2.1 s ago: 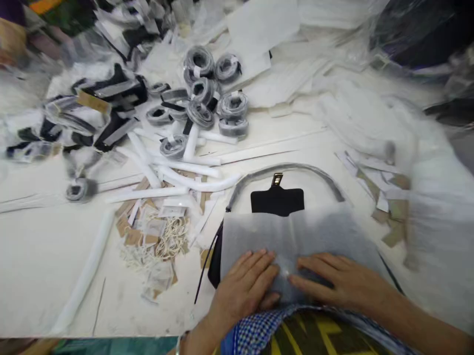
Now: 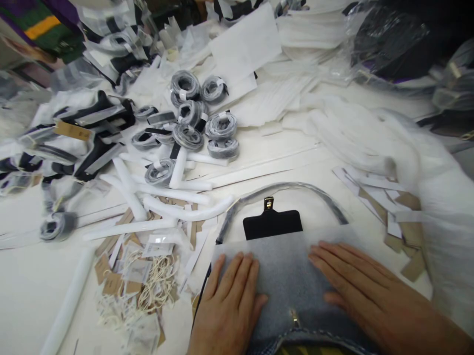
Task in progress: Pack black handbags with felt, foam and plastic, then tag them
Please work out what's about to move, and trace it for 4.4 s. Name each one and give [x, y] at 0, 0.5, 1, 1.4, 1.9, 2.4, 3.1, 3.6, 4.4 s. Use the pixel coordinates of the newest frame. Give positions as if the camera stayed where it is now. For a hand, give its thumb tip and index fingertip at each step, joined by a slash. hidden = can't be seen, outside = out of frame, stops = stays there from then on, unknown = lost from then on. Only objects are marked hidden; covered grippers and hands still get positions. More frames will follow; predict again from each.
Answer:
black handbag: [285, 286] [282, 285] [282, 286] [284, 290] [284, 290] [291, 288] [292, 296] [289, 304] [289, 305]
thin translucent felt sheet: [287, 281] [287, 301] [286, 296] [290, 300] [300, 315] stops
left hand: [264, 295]/[259, 265] [266, 295]/[263, 280] [263, 267]/[268, 251] [280, 295]/[280, 271] outside/[297, 293] outside/[301, 300] outside/[301, 302] outside/[298, 309] outside

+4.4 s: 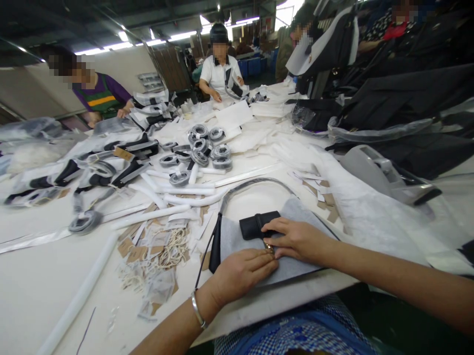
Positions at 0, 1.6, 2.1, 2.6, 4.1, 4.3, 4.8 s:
white rectangular foam pad: hidden [252, 157] [261, 160] [266, 161] [269, 255] [276, 252] [273, 250]
white foam tube: [196, 201] [196, 201] [196, 201] [196, 201] [196, 201] [196, 201] [179, 181]
right hand: [274, 254]/[265, 245] [244, 157]/[246, 152] [266, 172]/[266, 168] [272, 167]/[256, 163] [289, 244]/[276, 247] [224, 215]/[216, 214] [195, 192]/[191, 182]

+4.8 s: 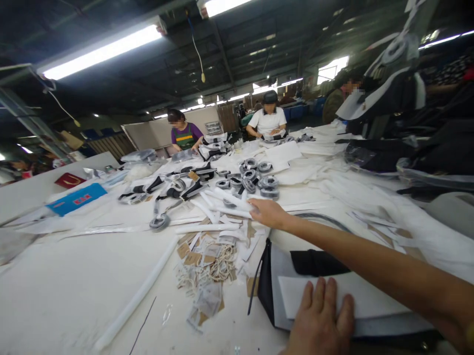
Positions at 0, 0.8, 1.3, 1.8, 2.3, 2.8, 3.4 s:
thin translucent felt sheet: [335, 294] [328, 287] [325, 289] [324, 294] [323, 298] [318, 293] [316, 285]
white rectangular foam pad: [337, 296] [337, 286] [333, 288] [335, 294] [334, 298] [330, 296] [314, 284]
white foam tube: [236, 201] outside [411, 345] hidden hidden hidden [435, 328]
left hand: [349, 323]/[350, 297] [330, 322]/[347, 290] [326, 317]/[350, 295] [339, 321]/[353, 298] [338, 317]/[374, 304] [334, 313]/[373, 306] [328, 308]/[354, 294]
right hand: [251, 213]/[247, 203] outside outside/[373, 347] [421, 338]/[380, 308] outside/[444, 341] [429, 346]/[400, 313] [431, 327]/[401, 304]

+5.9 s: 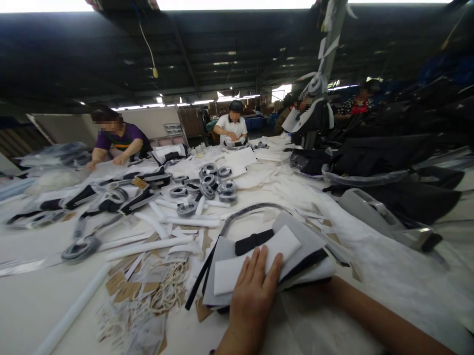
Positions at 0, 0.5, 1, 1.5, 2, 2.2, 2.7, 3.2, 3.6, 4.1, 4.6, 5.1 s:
black handbag: [261, 262] [265, 267] [253, 265] [257, 269] [257, 280] stops
thin translucent felt sheet: [262, 263] [266, 267] [252, 264] [256, 270] [258, 284] [263, 286] stops
white rectangular foam pad: [258, 260] [264, 265] [248, 260] [254, 266] [259, 284] [259, 285] stops
white foam tube: [311, 271] [319, 284] [300, 271] [307, 280] hidden hidden hidden hidden hidden hidden hidden hidden
clear plastic strip: hidden [346, 266] [307, 319] [318, 339] [290, 273] [283, 255] [269, 221] [262, 215] [277, 224] [305, 299] [317, 327] outside
left hand: [268, 276]/[281, 257] [273, 280]/[289, 265] [253, 275]/[272, 255] [260, 281]/[279, 262] [278, 303]/[290, 283] [281, 312]/[290, 288] [292, 312]/[298, 288] [292, 304]/[296, 288] [292, 308]/[296, 287] [286, 312]/[291, 287] [295, 316]/[301, 289] [294, 313]/[299, 286]

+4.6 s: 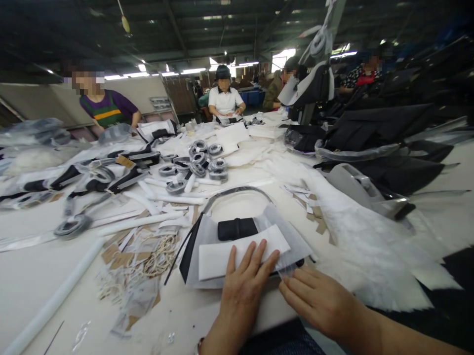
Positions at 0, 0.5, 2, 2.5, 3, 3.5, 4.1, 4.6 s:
clear plastic strip: [287, 281] [304, 308] [329, 333] [326, 342] [320, 317] [302, 293] [302, 304] [303, 304]
left hand: [270, 274]/[278, 253] [270, 272]/[277, 251] [275, 265]/[277, 249] stops
right hand: [290, 294]/[280, 292] [298, 291]/[288, 278] [289, 261]/[279, 257] [330, 325]/[307, 314] [313, 312]/[299, 301] [303, 299]/[303, 273] [318, 317]/[302, 305] [322, 318]/[306, 311]

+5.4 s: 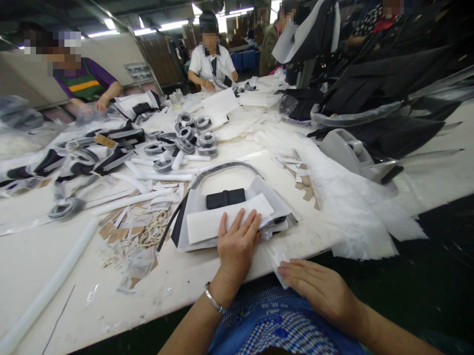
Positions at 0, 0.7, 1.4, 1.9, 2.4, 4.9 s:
clear plastic strip: [280, 264] [281, 266] [258, 215] [262, 214] [257, 205] [265, 212]
left hand: [258, 228]/[263, 215] [257, 228]/[262, 215] [257, 227]/[260, 218] [254, 226]/[257, 219] [252, 230]/[261, 217] [249, 233]/[262, 220]
right hand: [298, 287]/[282, 282] [302, 279]/[285, 280] [254, 208]/[259, 211] [257, 207]/[256, 211] [260, 208]/[255, 201] [400, 172]/[398, 180]

